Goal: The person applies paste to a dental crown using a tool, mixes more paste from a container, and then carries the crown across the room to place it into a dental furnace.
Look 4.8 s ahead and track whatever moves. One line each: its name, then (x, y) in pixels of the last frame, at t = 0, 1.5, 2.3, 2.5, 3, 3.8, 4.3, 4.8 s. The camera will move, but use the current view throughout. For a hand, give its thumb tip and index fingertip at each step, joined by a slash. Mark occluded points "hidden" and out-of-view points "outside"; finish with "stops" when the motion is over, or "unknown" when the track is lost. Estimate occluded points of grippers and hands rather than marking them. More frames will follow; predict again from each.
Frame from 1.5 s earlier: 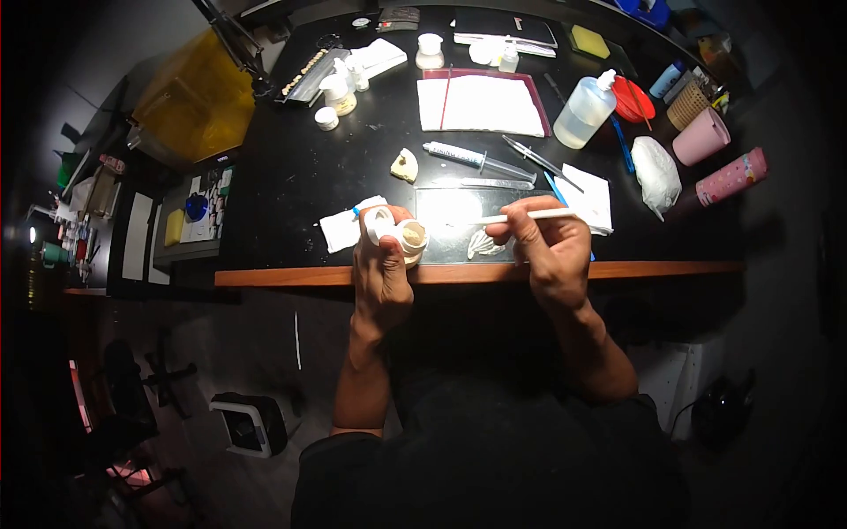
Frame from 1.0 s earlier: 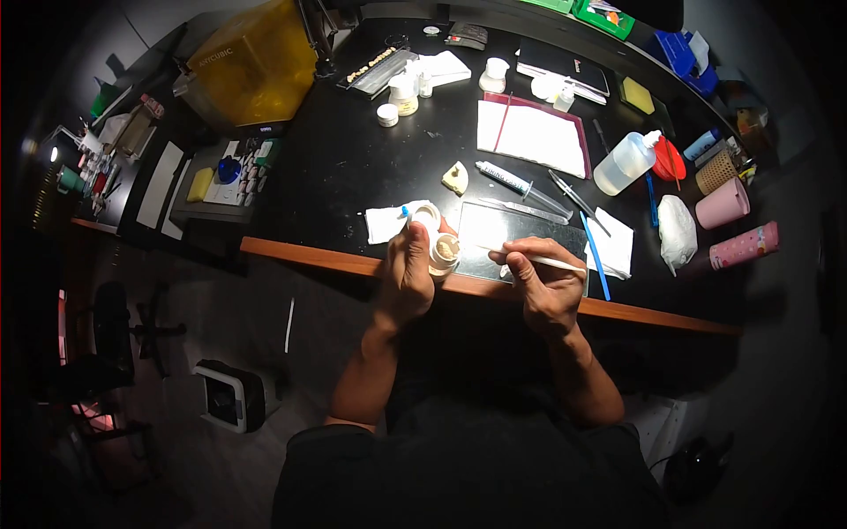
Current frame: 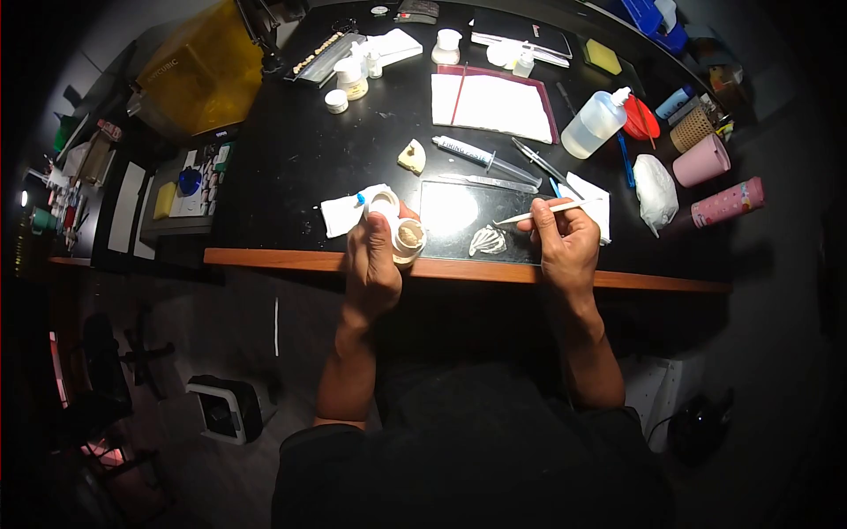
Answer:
white-handled mixing tool: (540, 213) (544, 233) (528, 221) (530, 221) (531, 222) (482, 278) (495, 281) (505, 241)
left hand: (366, 208)/(409, 221) (378, 212)/(412, 222) (374, 209)/(412, 225) (378, 209)/(413, 222) (376, 211)/(410, 218) (389, 225)/(402, 210) stops
right hand: (534, 200)/(531, 213) (529, 226)/(527, 235) (519, 211)/(515, 222) (511, 216)/(509, 228) (504, 223)/(504, 235) (456, 269)/(462, 259) (468, 267)/(472, 257) (482, 231)/(472, 233)

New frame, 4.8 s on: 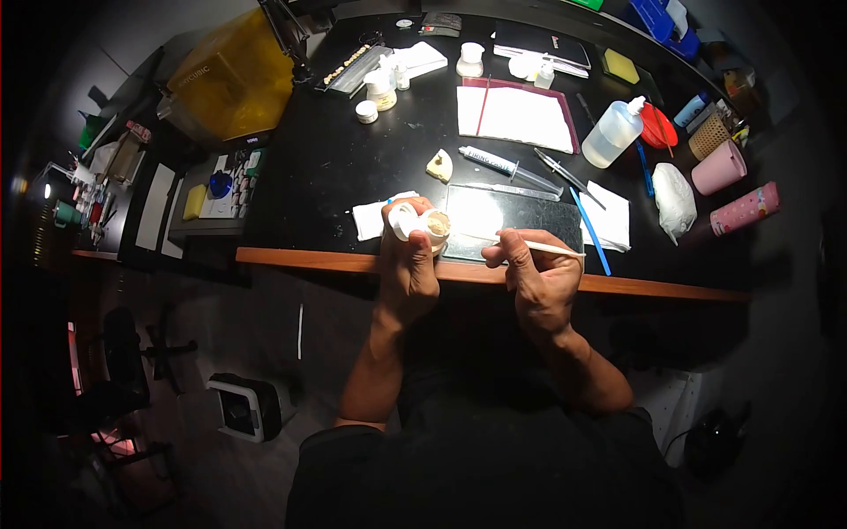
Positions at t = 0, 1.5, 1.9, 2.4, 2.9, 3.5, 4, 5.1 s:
small white flip-top jar: (434, 229) (336, 253) (340, 176) (340, 167) stops
white-handled mixing tool: (527, 245) (594, 254) (586, 264) (585, 267) (592, 270) (569, 260) (497, 250) (518, 250)
small crumpled white tissue: (369, 220) (369, 220) (369, 220) (369, 220) (369, 220) (367, 220) (372, 230) (431, 247)
small blue cap: (392, 204) (392, 204) (392, 204) (387, 206) (386, 188) (386, 170) stops
left hand: (417, 227)/(426, 216) (306, 233)/(320, 221) (325, 154)/(330, 155) (385, 205)/(383, 192) (382, 175)/(383, 165) (383, 221)/(377, 222) (363, 248)/(369, 220) (428, 253)/(427, 228)
right hand: (505, 235)/(496, 237) (590, 246)/(583, 242) (574, 257)/(571, 252) (574, 261)/(570, 256) (578, 262)/(573, 257) (557, 255)/(545, 252) (477, 247)/(465, 241) (496, 247)/(487, 254)

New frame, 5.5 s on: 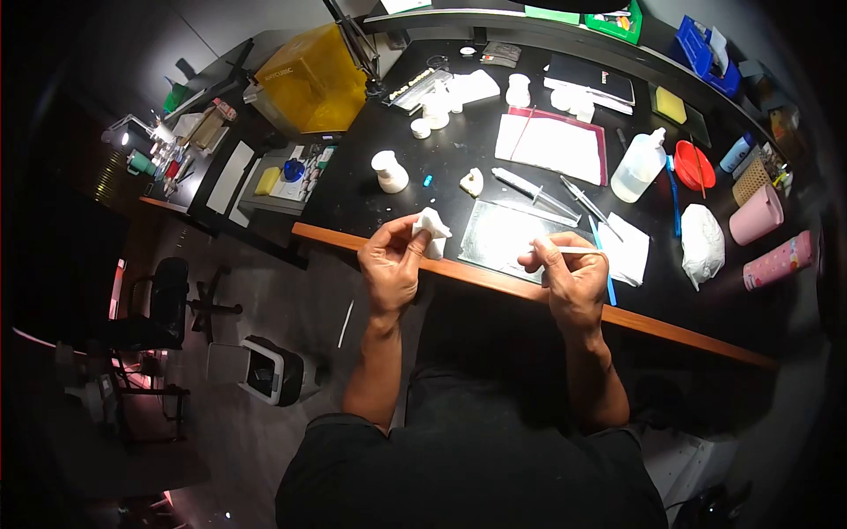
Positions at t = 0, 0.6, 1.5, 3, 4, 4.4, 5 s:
white-handled mixing tool: (561, 250) (532, 306) (570, 258) hidden (564, 264) stops
small crumpled white tissue: (431, 231) (489, 256) (450, 204) (440, 215) stops
left hand: (425, 231)/(421, 217) (483, 256)/(492, 243) (439, 214)/(435, 214) (370, 299)/(361, 287) (473, 199)/(456, 147) (478, 190)/(457, 152) (480, 189)/(447, 156)
right hand: (538, 241)/(530, 251) (509, 287)/(512, 276) (549, 284)/(563, 258) (544, 281)/(565, 245) (577, 273)/(577, 266) (580, 279)/(582, 272) (581, 282)/(581, 272)

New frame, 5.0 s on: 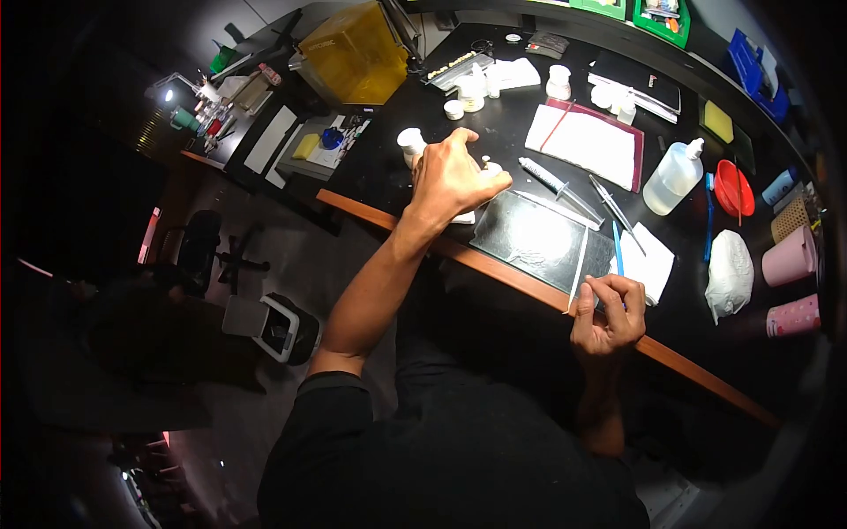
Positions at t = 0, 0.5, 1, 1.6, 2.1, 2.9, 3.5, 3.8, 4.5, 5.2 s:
wedge-shaped firing tray with dental crown: (491, 169) (453, 205) (341, 171) (135, 334) (137, 467) outside outside (179, 515) (145, 460) (115, 365)
left hand: (500, 176)/(472, 139) (462, 207)/(449, 168) (343, 180)/(327, 143) (137, 341)/(123, 324) (138, 469)/(129, 468) outside (188, 521)/outside (175, 508)/(176, 526) (144, 459)/(139, 458) (115, 366)/(111, 360)
right hand: (590, 290)/(590, 279) (599, 291)/(601, 280) (537, 184)/(529, 169) (124, 245)/(121, 242) (86, 431)/(93, 428) outside (175, 525)/outside (159, 494)/(161, 502) (128, 431)/(127, 432) (115, 341)/(116, 340)

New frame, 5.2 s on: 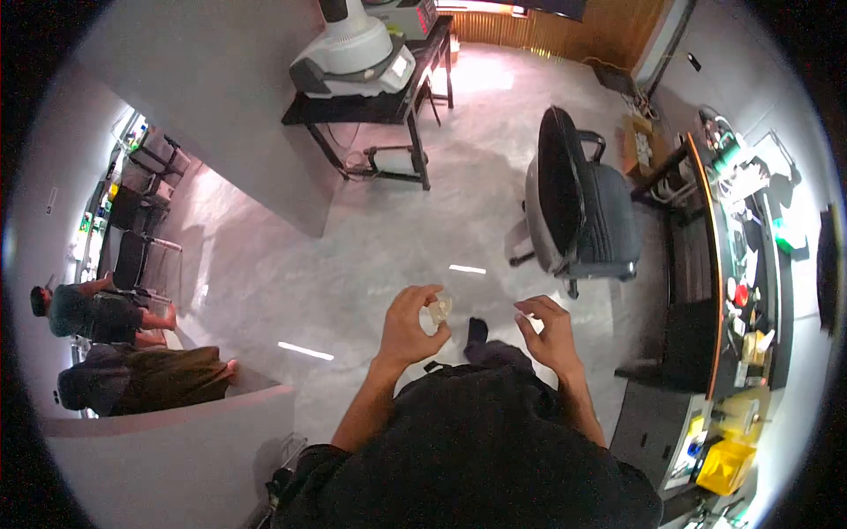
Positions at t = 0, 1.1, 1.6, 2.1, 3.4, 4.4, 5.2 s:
wedge-shaped firing tray with dental crown: (439, 311) (447, 33) (438, 16) (426, 20) (455, 17) stops
long metal tweezers: hidden hidden (412, 54) (412, 61) outside stops
left hand: (442, 322)/(440, 290) (447, 39)/(447, 25) (441, 19)/(432, 12) (431, 21)/(418, 18) (459, 18)/(446, 16) stops
right hand: (519, 317)/(518, 307) (482, 34)/(480, 31) (428, 56)/(424, 56) (418, 59)/(417, 58) outside stops

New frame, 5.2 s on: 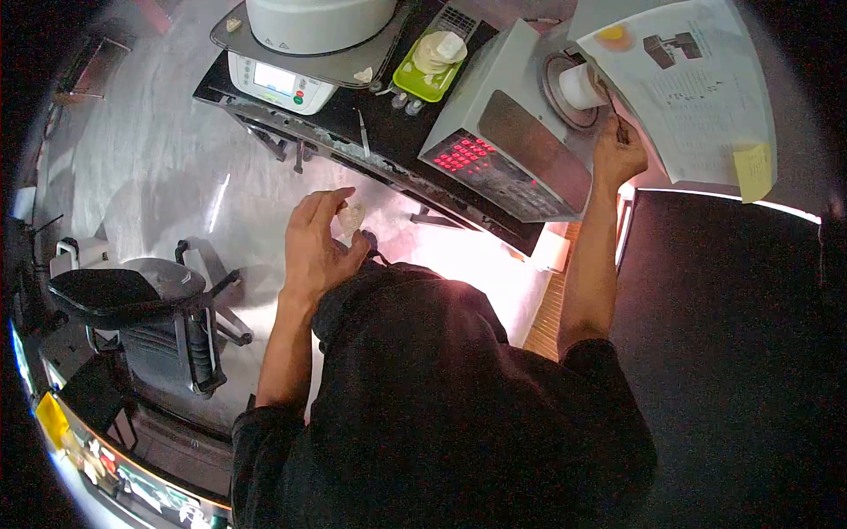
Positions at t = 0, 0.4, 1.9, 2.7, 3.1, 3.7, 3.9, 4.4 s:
wedge-shaped firing tray with dental crown: (351, 218) (347, 220) (348, 220) (366, 215) (380, 214) (387, 207) (387, 207) (403, 207)
long metal tweezers: (615, 114) (614, 111) (616, 115) (596, 167) (561, 176) (553, 174) (553, 176) (501, 211)
small triangular firing tray with pegs: hidden hidden hidden (584, 123) (549, 137) (539, 134) stops
left hand: (354, 232)/(351, 191) (351, 236)/(346, 192) (349, 233)/(347, 192) (365, 230)/(370, 185) (379, 229)/(383, 189) (384, 223)/(389, 181) (383, 221)/(391, 178) (398, 221)/(409, 179)
right hand: (610, 113)/(615, 117) (610, 117)/(618, 117) (612, 116)/(618, 117) (594, 175)/(601, 171) (563, 186)/(568, 181) (552, 184)/(559, 177) (554, 182)/(562, 179) (499, 219)/(504, 210)

